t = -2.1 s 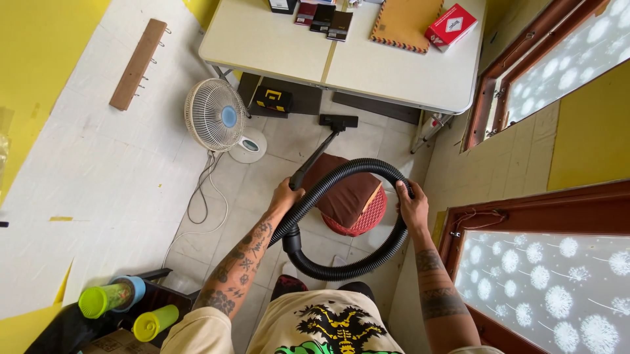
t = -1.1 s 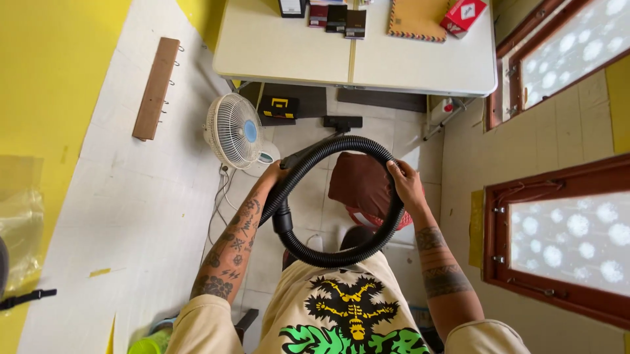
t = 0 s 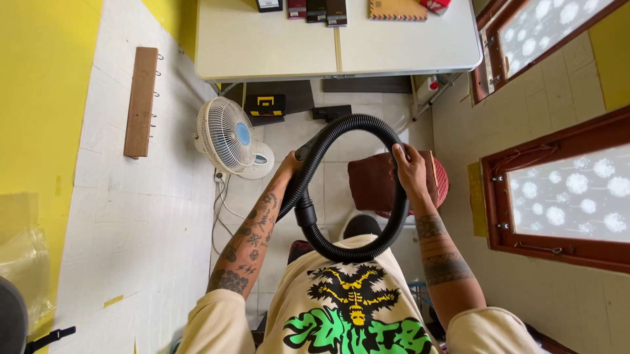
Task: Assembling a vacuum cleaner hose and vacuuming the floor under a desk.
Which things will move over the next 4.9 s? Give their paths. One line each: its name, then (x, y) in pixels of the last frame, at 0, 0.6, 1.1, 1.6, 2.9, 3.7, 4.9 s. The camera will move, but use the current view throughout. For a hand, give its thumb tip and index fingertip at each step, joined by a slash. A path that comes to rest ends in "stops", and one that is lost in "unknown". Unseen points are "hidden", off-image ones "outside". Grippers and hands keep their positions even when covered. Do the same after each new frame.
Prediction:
black vacuum hose with wand and floor nozzle: (304, 154) (304, 156) (329, 146) (337, 142) (267, 176) (304, 190) (301, 189)
brown patterned cushion: (379, 183) (379, 183) (379, 183) (379, 183) (379, 183) (379, 183) (371, 164)
left hand: (311, 164)/(309, 166) (310, 165)/(301, 159) (337, 158)/(316, 143) (344, 152)/(325, 143) (278, 192)/(258, 183) (299, 176)/(307, 192) (308, 198)/(303, 198)
right hand: (396, 146)/(394, 149) (407, 157)/(404, 158) (447, 171)/(446, 168) (455, 169)/(452, 167) (331, 187)/(331, 185) (332, 188)/(333, 186) (371, 191)/(378, 181)

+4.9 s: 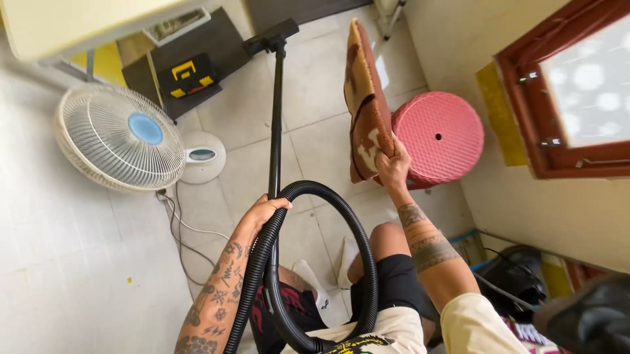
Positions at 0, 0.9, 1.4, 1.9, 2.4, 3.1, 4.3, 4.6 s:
black vacuum hose with wand and floor nozzle: (274, 192) (333, 226) (351, 234) (349, 234) (333, 163) (411, 147) (329, 251) (334, 253)
brown patterned cushion: (366, 106) (605, 224) stops
left hand: (289, 202)/(283, 202) (361, 201)/(356, 213) (339, 191)/(343, 203) (334, 192)/(337, 194) (308, 134)/(315, 141) (382, 98)/(392, 115) (303, 230)/(331, 244) (351, 205)/(352, 228)
right hand: (383, 149)/(388, 129) (418, 252)/(434, 241) (627, 145)/outside outside outside outside outside (554, 188)/(556, 113)

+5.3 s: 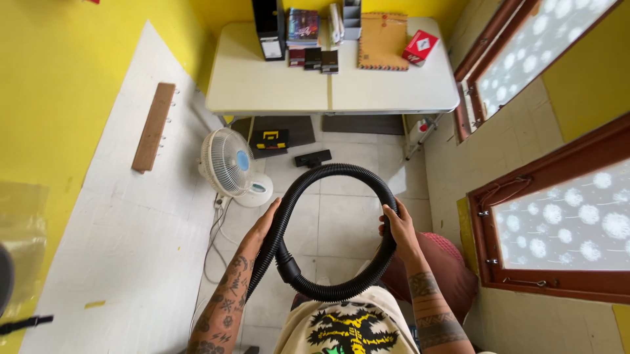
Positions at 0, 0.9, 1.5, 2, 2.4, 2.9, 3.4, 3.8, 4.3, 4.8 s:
black vacuum hose with wand and floor nozzle: (281, 218) (292, 217) (315, 215) (360, 173) (363, 187) (362, 186) (338, 164) (309, 167) (299, 193) (295, 177)
left hand: (278, 198)/(290, 217) (290, 205)/(301, 206) (303, 207)/(309, 203) (222, 247)/(215, 233) (260, 256)/(250, 251) (274, 251)/(265, 248) (292, 228)/(267, 224) (325, 181)/(318, 188) (228, 224)/(229, 222) (264, 215)/(238, 224)
right hand: (384, 207)/(387, 199) (319, 209)/(308, 222) (316, 195)/(307, 206) (355, 190)/(354, 187) (364, 196)/(367, 204) (361, 196)/(364, 196) (334, 173)/(338, 176) (307, 166)/(308, 174) (298, 169)/(294, 178) (289, 159)/(287, 167)

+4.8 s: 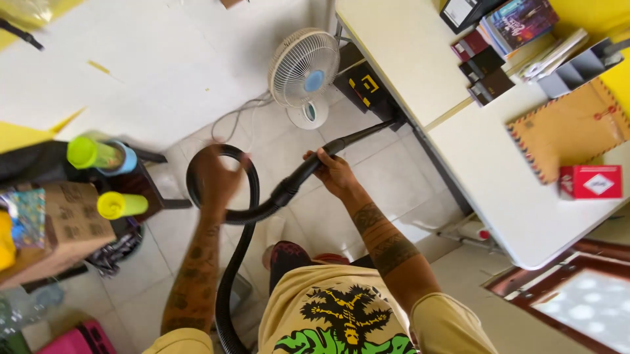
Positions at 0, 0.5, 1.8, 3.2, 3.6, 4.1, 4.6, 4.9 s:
black vacuum hose with wand and floor nozzle: (306, 169) (353, 180) (338, 190) (323, 216) (313, 222) (341, 243) (353, 236) (352, 240)
left hand: (242, 167)/(215, 148) (333, 196)/(328, 186) (327, 194)/(328, 192) (333, 294)/(327, 286) (310, 280)/(304, 285) (330, 265)/(327, 263) (343, 253)/(341, 253) (344, 263)/(344, 257)
right hand: (322, 149)/(315, 152) (386, 151)/(374, 156) (354, 198)/(358, 178) (346, 222)/(353, 212) (344, 227)/(350, 217) (354, 232)/(361, 221) (360, 221)/(370, 213) (356, 226)/(366, 218)

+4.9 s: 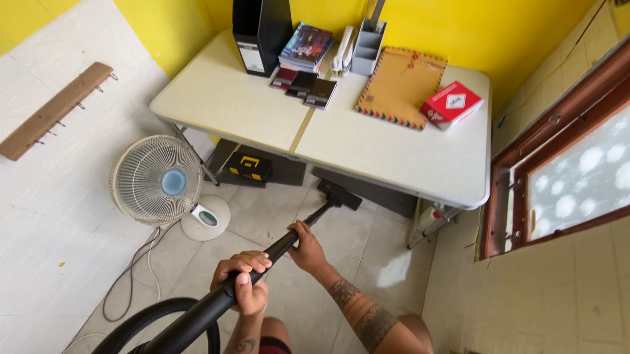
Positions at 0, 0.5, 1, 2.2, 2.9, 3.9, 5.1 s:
black vacuum hose with wand and floor nozzle: (275, 252) (240, 296) (257, 288) (246, 287) (235, 259) (246, 267) (221, 314)
left hand: (248, 269)/(248, 263) (190, 336)/(192, 330) (237, 307)/(237, 303) (197, 325)/(205, 324) (176, 288)/(187, 288) (197, 302)/(204, 301) outside
right hand: (288, 244)/(290, 226) (264, 280)/(266, 261) (275, 274)/(276, 257) (270, 261)/(274, 250) (262, 248)/(266, 235) (273, 252)/(276, 241) (264, 286)/(262, 270)

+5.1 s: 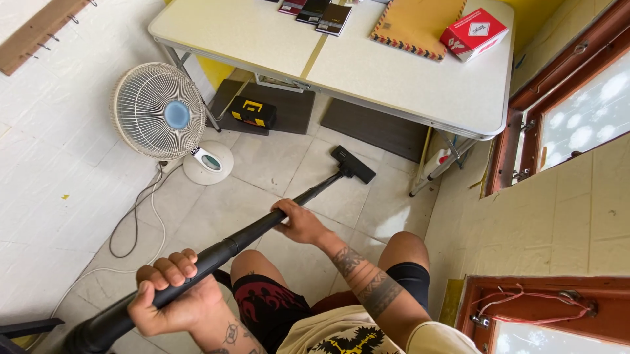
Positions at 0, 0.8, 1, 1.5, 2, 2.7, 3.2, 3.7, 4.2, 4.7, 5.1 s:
black vacuum hose with wand and floor nozzle: (234, 243) (243, 220) (237, 224) (293, 208) (308, 204) (317, 228) (338, 213) (313, 227) (301, 220) (318, 221) (276, 235)
left hand: (146, 286)/(165, 289) (154, 239)/(168, 245) (136, 249)/(151, 252) (249, 230)/(256, 223) (309, 219)/(313, 209) (306, 255)/(303, 253) (338, 226)/(333, 231) (313, 244)/(307, 243) (295, 234)/(290, 245) (316, 237)/(308, 249) (272, 262)/(264, 253)
right hand: (274, 227)/(272, 212) (297, 206)/(299, 190) (290, 211)/(292, 196) (342, 183)/(348, 165) (355, 167)/(353, 168) (331, 193)/(343, 189) (351, 178)/(352, 182) (327, 195)/(327, 200) (313, 188)/(313, 200) (328, 190)/(327, 198) (294, 201)/(295, 210)

